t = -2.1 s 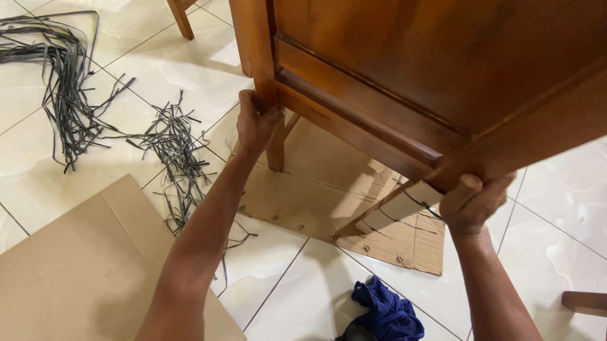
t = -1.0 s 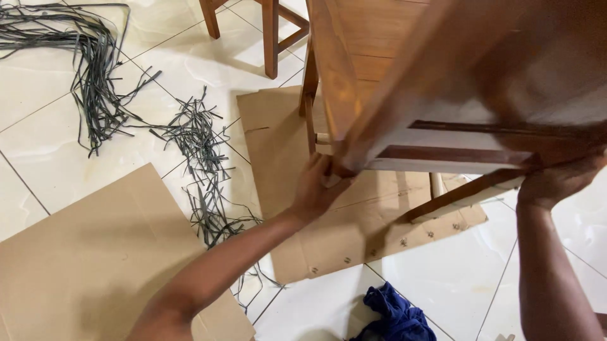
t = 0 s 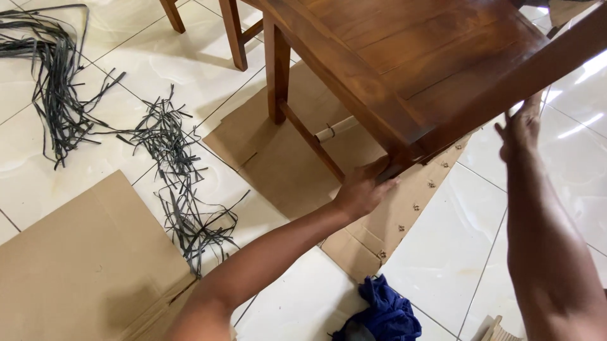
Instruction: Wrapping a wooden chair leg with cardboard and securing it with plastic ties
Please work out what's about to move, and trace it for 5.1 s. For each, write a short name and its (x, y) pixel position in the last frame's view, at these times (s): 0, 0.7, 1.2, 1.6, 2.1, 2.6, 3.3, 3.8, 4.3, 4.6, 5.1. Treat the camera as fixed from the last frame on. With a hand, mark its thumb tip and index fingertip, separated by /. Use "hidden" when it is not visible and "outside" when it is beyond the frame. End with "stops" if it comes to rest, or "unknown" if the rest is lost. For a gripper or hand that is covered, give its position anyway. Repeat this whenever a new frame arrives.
wooden chair: (417, 71) (416, 71) (424, 72) (434, 72) (414, 77) (363, 67) stops
flat stapled cardboard sheet: (332, 161) (314, 153) stops
rolled cardboard sleeve: (498, 332) (498, 332) (498, 332) (498, 332) (498, 332) (498, 332) outside outside (446, 329) (435, 304) (394, 233)
left hand: (396, 180)/(395, 156) (388, 190)/(390, 167) (328, 177)/(326, 178) (320, 166)/(320, 160) (303, 166)/(307, 158) (329, 205)/(331, 198) (332, 206)/(330, 198) (330, 198)/(332, 189) (320, 192)/(322, 183) (324, 194)/(326, 186) (377, 242)/(408, 213)
right hand: (545, 89)/(536, 82) (399, 188)/(411, 156) (380, 180)/(403, 172) (386, 181)/(406, 175) (381, 182)/(399, 173) (379, 249)/(388, 241) outside outside outside outside (402, 275)/(400, 260)

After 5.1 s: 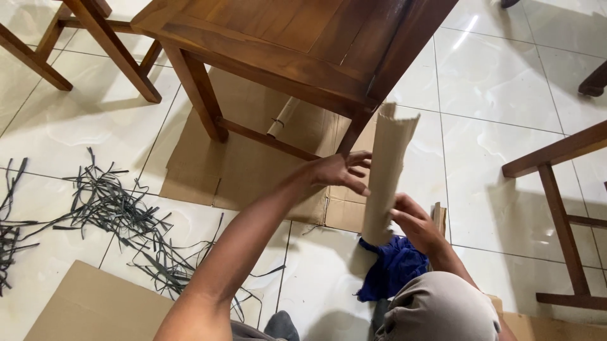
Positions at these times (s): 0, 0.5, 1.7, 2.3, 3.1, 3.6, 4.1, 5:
rolled cardboard sleeve: (387, 172) (361, 164) (356, 125) (354, 128) (351, 131) (350, 134) (346, 140) (350, 134)
left hand: (366, 196)/(379, 161) (353, 179)/(350, 151) (356, 141)/(337, 124) (374, 137)/(348, 117) (363, 143)/(339, 118) (360, 145)/(340, 128) (337, 169)/(324, 143) (221, 226)/(224, 216)
right hand: (396, 213)/(389, 202) (360, 186)/(357, 179) (355, 147)/(357, 131) (337, 152)/(337, 150) (343, 148)/(344, 140) (347, 150)/(348, 145) (332, 167)/(350, 148) (320, 215)/(324, 204)

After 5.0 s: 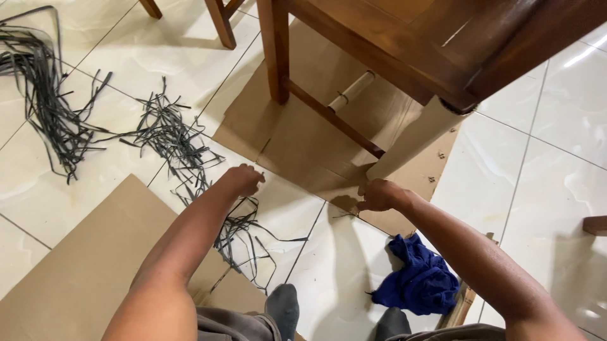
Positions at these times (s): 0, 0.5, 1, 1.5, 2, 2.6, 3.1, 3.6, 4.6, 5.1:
thin black plastic tie: hidden hidden hidden hidden hidden (300, 160) (381, 140) (423, 157) (451, 118) (423, 123)
left hand: (257, 189)/(262, 180) (255, 191)/(253, 189) (277, 168)/(279, 162) (266, 189)/(259, 183) (278, 196)/(290, 195) (300, 181)/(300, 180) (367, 157)/(366, 154) (420, 146)/(403, 117) (430, 140)/(428, 101) (403, 106)/(413, 96)
right hand: (356, 208)/(363, 198) (345, 200)/(350, 192) (346, 203)/(348, 194) (346, 201)/(352, 196) (353, 204)/(352, 196) (355, 204)/(354, 196) (365, 163)/(363, 150) (425, 157)/(425, 163) (421, 119)/(442, 110) (413, 121)/(435, 121)

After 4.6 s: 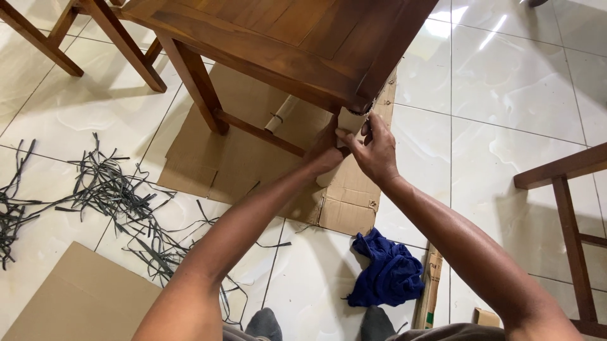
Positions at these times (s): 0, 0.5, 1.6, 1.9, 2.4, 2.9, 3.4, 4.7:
thin black plastic tie: (366, 125) (348, 133) (345, 136) (349, 137) (352, 142) (352, 148) (358, 148) (365, 150)
left hand: (358, 148)/(348, 113) (331, 121)/(338, 110) (340, 139)/(341, 138) (343, 141)/(342, 139) (348, 137)/(350, 135) (351, 140)/(355, 137) (353, 148)/(354, 146) (370, 148)/(370, 144)
right hand: (341, 132)/(358, 120) (335, 134)/(353, 130) (350, 138)/(358, 127) (354, 140)/(361, 136) (355, 147)/(358, 148) (356, 153)/(354, 152) (360, 149)/(358, 146) (359, 149)/(359, 150)

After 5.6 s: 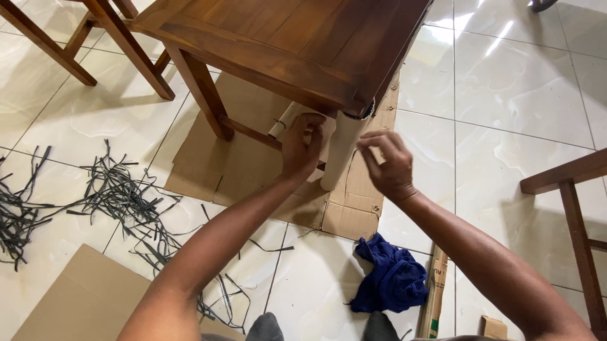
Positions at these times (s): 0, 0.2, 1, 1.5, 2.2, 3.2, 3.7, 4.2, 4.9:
thin black plastic tie: (353, 161) (365, 156) (368, 118) (363, 126) (354, 140) (332, 137) (338, 139) (340, 137) (355, 145)
left hand: (320, 129)/(324, 122) (337, 139)/(329, 124) (356, 143)/(338, 117) (351, 143)/(341, 117) (337, 117)/(337, 126) (319, 139)/(326, 138) (325, 140)/(332, 140) (328, 139)/(333, 141) (341, 147)/(351, 146)
right hand: (360, 143)/(360, 143) (378, 130)/(378, 131) (367, 116)/(363, 118) (338, 138)/(359, 114) (331, 140)/(345, 122) (334, 136)/(356, 127) (343, 141)/(359, 133) (346, 142)/(362, 137) (354, 150)/(363, 142)

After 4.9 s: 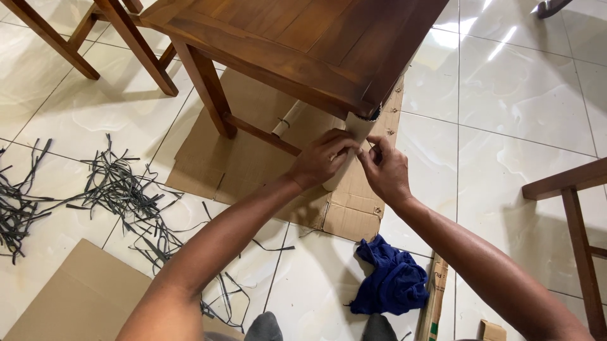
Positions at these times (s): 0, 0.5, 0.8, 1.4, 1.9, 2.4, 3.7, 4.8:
right hand: (357, 150)/(367, 143) (363, 150)/(363, 147) (363, 154)/(369, 157) (363, 154)/(360, 157) (367, 142)/(376, 141) (366, 146)/(362, 145) (364, 153)/(363, 150) (365, 145)/(366, 143)

